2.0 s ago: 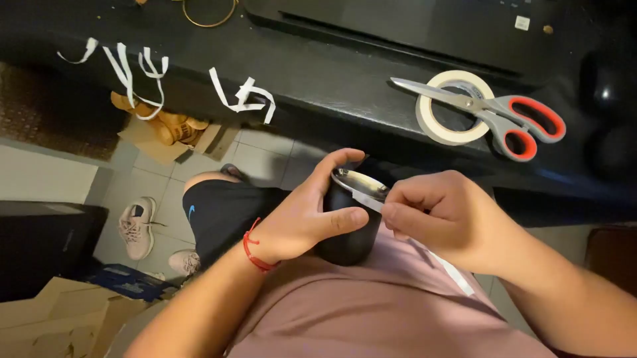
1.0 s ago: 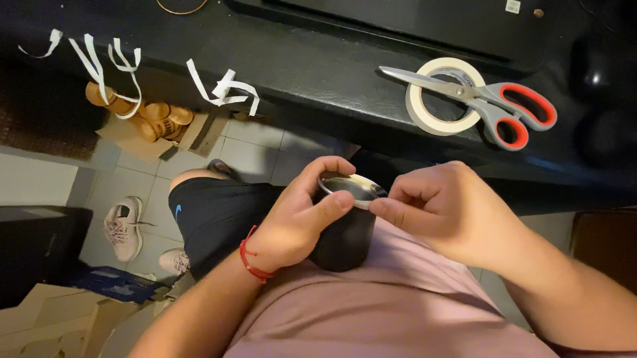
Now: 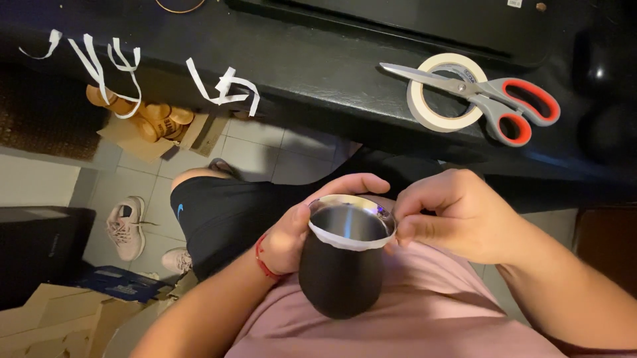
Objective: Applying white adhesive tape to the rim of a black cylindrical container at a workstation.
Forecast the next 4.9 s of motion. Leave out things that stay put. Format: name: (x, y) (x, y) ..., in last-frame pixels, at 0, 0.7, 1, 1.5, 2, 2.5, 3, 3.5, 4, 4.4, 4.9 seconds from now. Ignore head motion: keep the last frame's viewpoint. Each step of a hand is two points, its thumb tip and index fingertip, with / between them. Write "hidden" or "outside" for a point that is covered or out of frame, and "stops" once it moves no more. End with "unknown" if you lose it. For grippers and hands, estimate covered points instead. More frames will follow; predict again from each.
black cup with steel rim: (344, 256) (354, 261) (352, 273) (357, 269) (344, 301) (358, 266) (384, 278) (267, 220) (236, 229) (234, 228) (256, 186)
white tape strip: (356, 244) (360, 236) (357, 250) (356, 244) (361, 253) (368, 265) (381, 269) (260, 211) hidden hidden hidden
white tape strip: (254, 89) (254, 89) (254, 89) (254, 89) (254, 89) (254, 89) (254, 89) (254, 89) (262, 110) (297, 136) (286, 128)
white tape strip: (224, 84) (224, 84) (224, 84) (224, 84) (224, 84) (224, 84) (224, 84) (224, 84) (226, 88) (239, 97) (228, 102)
white tape strip: (204, 94) (204, 94) (204, 94) (204, 94) (204, 94) (204, 94) (204, 94) (204, 94) (204, 94) (194, 82) (180, 94)
left hand: (307, 209)/(385, 186) (327, 194)/(390, 172) (327, 198)/(396, 178) (324, 202)/(374, 173) (366, 295)/(379, 271) (343, 285)/(345, 266) (331, 277)/(374, 219) (266, 218)/(243, 165) (213, 224)/(218, 174) (205, 232)/(210, 168) (273, 204)/(270, 133)
right hand: (393, 228)/(401, 242) (395, 238)/(432, 230) (414, 246)/(425, 236) (408, 253)/(383, 240) (367, 269)/(389, 277) (428, 230)/(349, 163) (402, 220)/(339, 158) (280, 196)/(264, 138) (252, 93)/(261, 104) (280, 102)/(282, 117) (272, 104)/(273, 118)

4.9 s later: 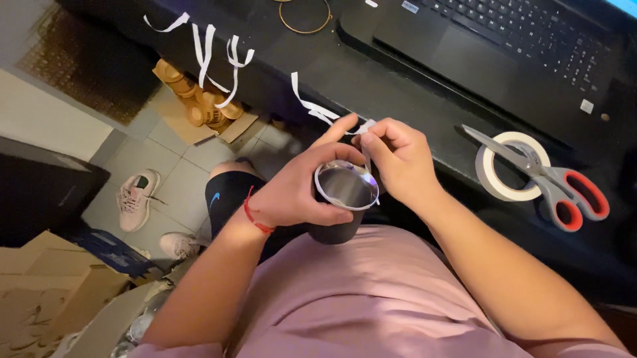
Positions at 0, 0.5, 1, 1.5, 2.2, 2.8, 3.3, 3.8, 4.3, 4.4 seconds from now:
black cup with steel rim: (341, 201) (321, 195) (276, 188) (323, 110) (332, 76) (317, 79) (310, 82) (311, 133) (359, 239) (364, 242)
white tape strip: (368, 155) (394, 135) (424, 152) (447, 138) (404, 106) (372, 82) (365, 92) (426, 65) (407, 248) (399, 253)
white tape strip: (338, 121) (340, 129) (329, 115) (381, 46) (365, 39) (345, 44) (345, 47) (353, 76) stops
white tape strip: (304, 103) (319, 136) (337, 175) (385, 117) (360, 94) (346, 94) stops
left hand: (355, 221)/(366, 158) (328, 204)/(345, 138) (233, 165)/(332, 99) (299, 62)/(381, 10) (320, 35)/(357, 20) (311, 38)/(341, 28) (306, 41)/(336, 32) (295, 111)/(316, 50) (365, 230)/(377, 183) (375, 232)/(378, 182)
right hand: (366, 132)/(362, 144) (386, 113)/(390, 117) (399, 156)/(421, 142) (419, 141)/(447, 121) (378, 119)/(366, 97) (382, 107)/(376, 82) (374, 105)/(366, 99) (412, 81)/(417, 53) (416, 247)/(417, 269) (408, 253)/(407, 270)

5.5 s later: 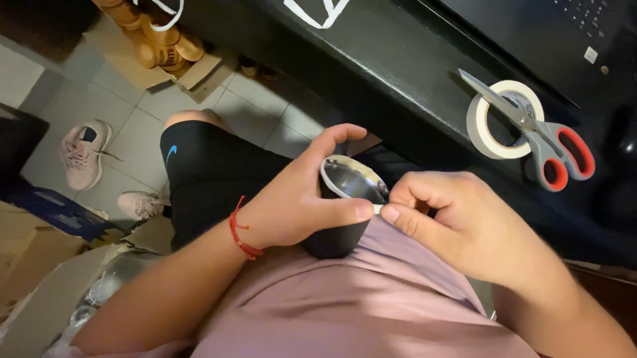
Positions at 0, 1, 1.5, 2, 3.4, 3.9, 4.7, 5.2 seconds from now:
black cup with steel rim: (343, 206) (344, 223) (353, 240) (359, 258) (338, 268) (339, 265) (367, 257) (367, 246)
white tape strip: (378, 210) (374, 211) (369, 246) (403, 270) (348, 275) (357, 259) (387, 244) (383, 236)
left hand: (366, 209)/(366, 136) (333, 204)/(383, 147) (329, 238)/(402, 163) (330, 283)/(414, 181) (286, 255)/(401, 166) (312, 233)/(406, 163) (376, 238)/(376, 146) (371, 231)/(368, 133)
right hand: (383, 212)/(418, 231) (403, 206)/(416, 216) (399, 220)/(408, 223) (418, 234)/(417, 228) (380, 236)/(364, 219) (393, 249)/(364, 223) (400, 263)/(374, 232) (370, 259)/(386, 242)

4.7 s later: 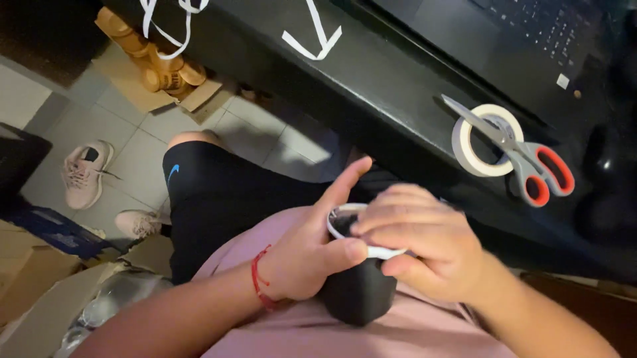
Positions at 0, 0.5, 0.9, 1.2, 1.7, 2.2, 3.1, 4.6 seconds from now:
black cup with steel rim: (360, 266) (361, 256) (363, 251) (359, 238) (314, 204) (305, 122) (308, 128) (345, 149)
white tape strip: (378, 253) (374, 245) (379, 237) (358, 209) (315, 202) hidden hidden hidden
white tape strip: (317, 24) (317, 24) (317, 24) (317, 24) (317, 24) outside (322, 3) (402, 13)
white tape strip: (317, 58) (317, 58) (317, 58) (317, 58) (317, 58) (293, 47) (300, 53) (358, 91)
left hand: (367, 246)/(366, 163) (364, 242)/(359, 152) (373, 241)/(370, 236) (329, 211)/(341, 175) (326, 228)/(325, 150) (305, 154)/(311, 100) (299, 154)/(300, 115) (344, 190)/(367, 112)
right hand: (389, 268)/(366, 242) (362, 267)/(378, 251) (346, 273)/(366, 250) (376, 217)/(386, 238) (357, 125)/(345, 107) (307, 25)/(316, 30) (327, 1)/outside (374, 45)/(389, 2)

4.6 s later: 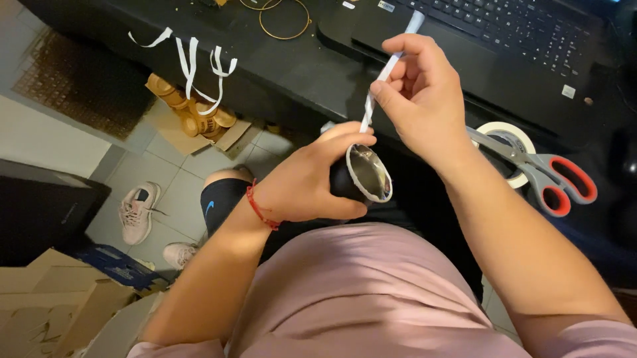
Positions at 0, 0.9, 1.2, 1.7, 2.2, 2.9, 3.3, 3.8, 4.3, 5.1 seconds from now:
black cup with steel rim: (358, 175) (370, 208) (370, 213) (348, 227) (322, 224) (321, 241) (317, 242) (324, 245) (313, 242) (320, 245)
white tape strip: (392, 64) (384, 132) (387, 139) (411, 110) (387, 111) (397, 121) (375, 162) (403, 42) (375, 105) (387, 107)
white tape strip: (364, 126) (383, 157) (387, 158) (371, 170) (341, 168) (341, 177) (334, 182) (344, 185) (327, 183) (335, 186)
left hand: (361, 211)/(375, 141) (369, 239)/(392, 166) (365, 246)/(390, 170) (345, 261)/(368, 189) (320, 262)/(341, 182) (316, 279)/(342, 193) (311, 281)/(335, 198) (320, 282)/(344, 198) (312, 282)/(330, 198) (317, 283)/(337, 201)
right hand: (376, 86)/(385, 52) (389, 146)/(394, 161) (398, 128)/(400, 144) (454, 64)/(450, 82) (424, 104)/(419, 104) (431, 98)/(417, 90) (410, 142)/(398, 130) (450, 23)/(440, 23) (403, 127)/(390, 118) (417, 135)/(397, 121)

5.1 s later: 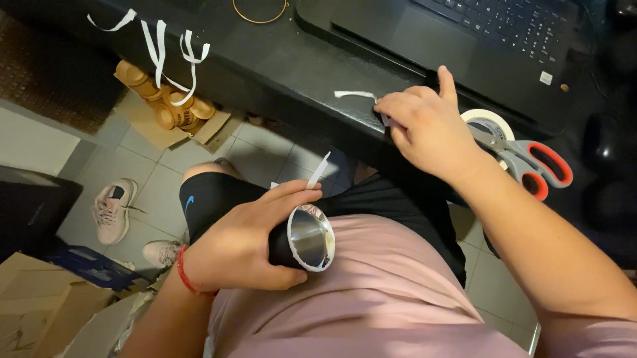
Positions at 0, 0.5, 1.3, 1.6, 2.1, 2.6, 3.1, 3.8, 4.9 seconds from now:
black cup with steel rim: (302, 240) (303, 241) (310, 248) (304, 247) (327, 258) (329, 149) (359, 57) (371, 67) (371, 67)
white tape strip: (369, 95) (391, 70) (381, 98) (398, 91) (404, 94) stops
white tape strip: (316, 178) (316, 179) (328, 182) (319, 183) (349, 188) (556, 123) (435, 196) (444, 198) (487, 190)
left hand: (300, 279)/(319, 194) (302, 280)/(322, 193) (313, 284)/(331, 198) (306, 286)/(323, 197) (329, 288)/(357, 203) (346, 182)/(327, 105) (380, 89)/(344, 10) (441, 172)/(456, 178) (503, 140)/(469, 173)
right hand: (399, 125)/(379, 110) (399, 140)/(400, 84) (399, 107)/(403, 112) (406, 111)/(418, 108) (358, 193)/(338, 183) (571, 113)/(543, 127) (432, 192)/(428, 199) (426, 201)/(430, 213) (535, 178)/(511, 153)

